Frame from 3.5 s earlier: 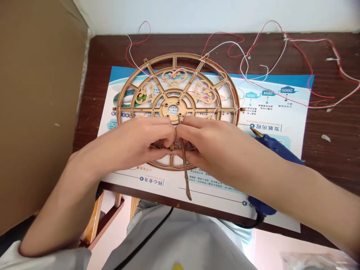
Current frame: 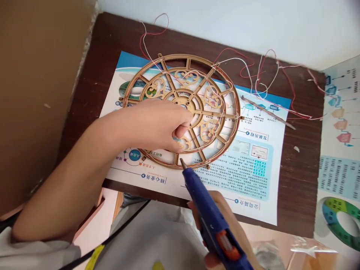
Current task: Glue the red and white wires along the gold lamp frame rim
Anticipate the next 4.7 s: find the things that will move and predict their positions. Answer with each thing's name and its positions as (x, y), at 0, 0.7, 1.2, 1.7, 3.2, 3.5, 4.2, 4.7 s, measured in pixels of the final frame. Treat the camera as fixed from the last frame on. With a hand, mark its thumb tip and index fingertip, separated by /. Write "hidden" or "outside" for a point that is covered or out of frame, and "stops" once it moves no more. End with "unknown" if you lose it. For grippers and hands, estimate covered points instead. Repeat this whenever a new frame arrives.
blue hot glue gun: hidden (204, 214) (205, 219) hidden (195, 205) (194, 202) stops
left hand: (174, 147)/(172, 137) (174, 144)/(172, 137) (172, 142)/(171, 139) (174, 131)/(176, 142) (170, 163)/(173, 154) stops

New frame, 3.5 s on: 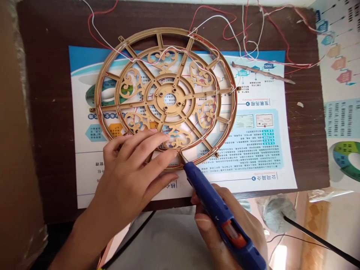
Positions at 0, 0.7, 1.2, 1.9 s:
right hand: (194, 212)/(194, 201) (192, 210)/(193, 199) (191, 211)/(192, 199) (191, 215)/(190, 193)

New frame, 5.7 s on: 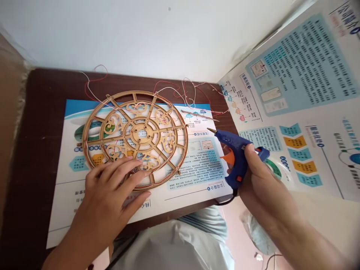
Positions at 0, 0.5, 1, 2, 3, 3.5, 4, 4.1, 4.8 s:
blue hot glue gun: (238, 154) (230, 159) (213, 171) stops
right hand: (241, 140)/(224, 143) (230, 155)/(225, 166) (213, 154)/(220, 169) (155, 169)/(161, 174) (153, 166)/(154, 166) (149, 170)/(155, 163) (154, 164)/(158, 165) (154, 164)/(156, 167) (152, 177)/(172, 187)

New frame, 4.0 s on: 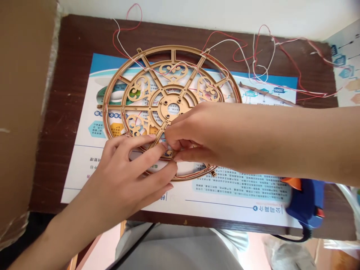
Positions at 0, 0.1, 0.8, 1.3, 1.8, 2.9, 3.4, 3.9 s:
left hand: (166, 175)/(171, 168) (166, 175)/(173, 168) (163, 180)/(170, 167) (162, 181)/(168, 169) (166, 179)/(171, 171) (162, 175)/(167, 165) (163, 181)/(168, 163) (164, 182)/(168, 164)
right hand: (180, 152)/(185, 154) (180, 152)/(182, 156) (175, 167)/(200, 190) (177, 167)/(199, 187) (179, 167)/(197, 175) (163, 159)/(182, 155) (176, 162)/(192, 173) unknown

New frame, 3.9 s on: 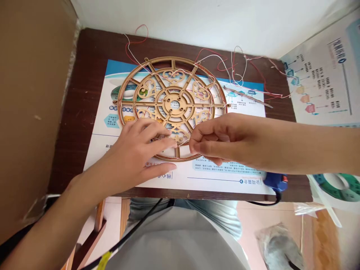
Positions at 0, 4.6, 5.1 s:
thin brown metal spatula tool: (248, 97) outside (335, 168)

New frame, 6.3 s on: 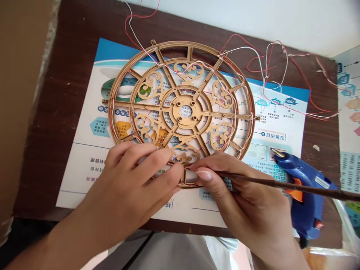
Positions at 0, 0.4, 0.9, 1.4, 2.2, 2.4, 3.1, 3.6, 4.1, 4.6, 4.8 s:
thin brown metal spatula tool: (262, 181) (266, 171) (269, 170) (269, 171) (274, 179) (272, 172) (286, 182) (274, 233) (235, 212) (229, 212) (229, 211)
left hand: (174, 180)/(179, 171) (174, 180)/(180, 171) (173, 180)/(180, 172) (174, 180)/(181, 172) (172, 179)/(179, 173) (171, 179)/(179, 173) (181, 187)/(182, 170) (175, 184)/(178, 173) stops
right hand: (194, 170)/(191, 175) (189, 164)/(186, 173) (191, 163)/(188, 177) (185, 168)/(184, 184) (191, 172)/(188, 173) (191, 169)/(191, 179) (191, 174)/(195, 188) (212, 176)/(199, 177) (208, 176)/(197, 165) (210, 181)/(195, 171) (206, 180)/(190, 171)

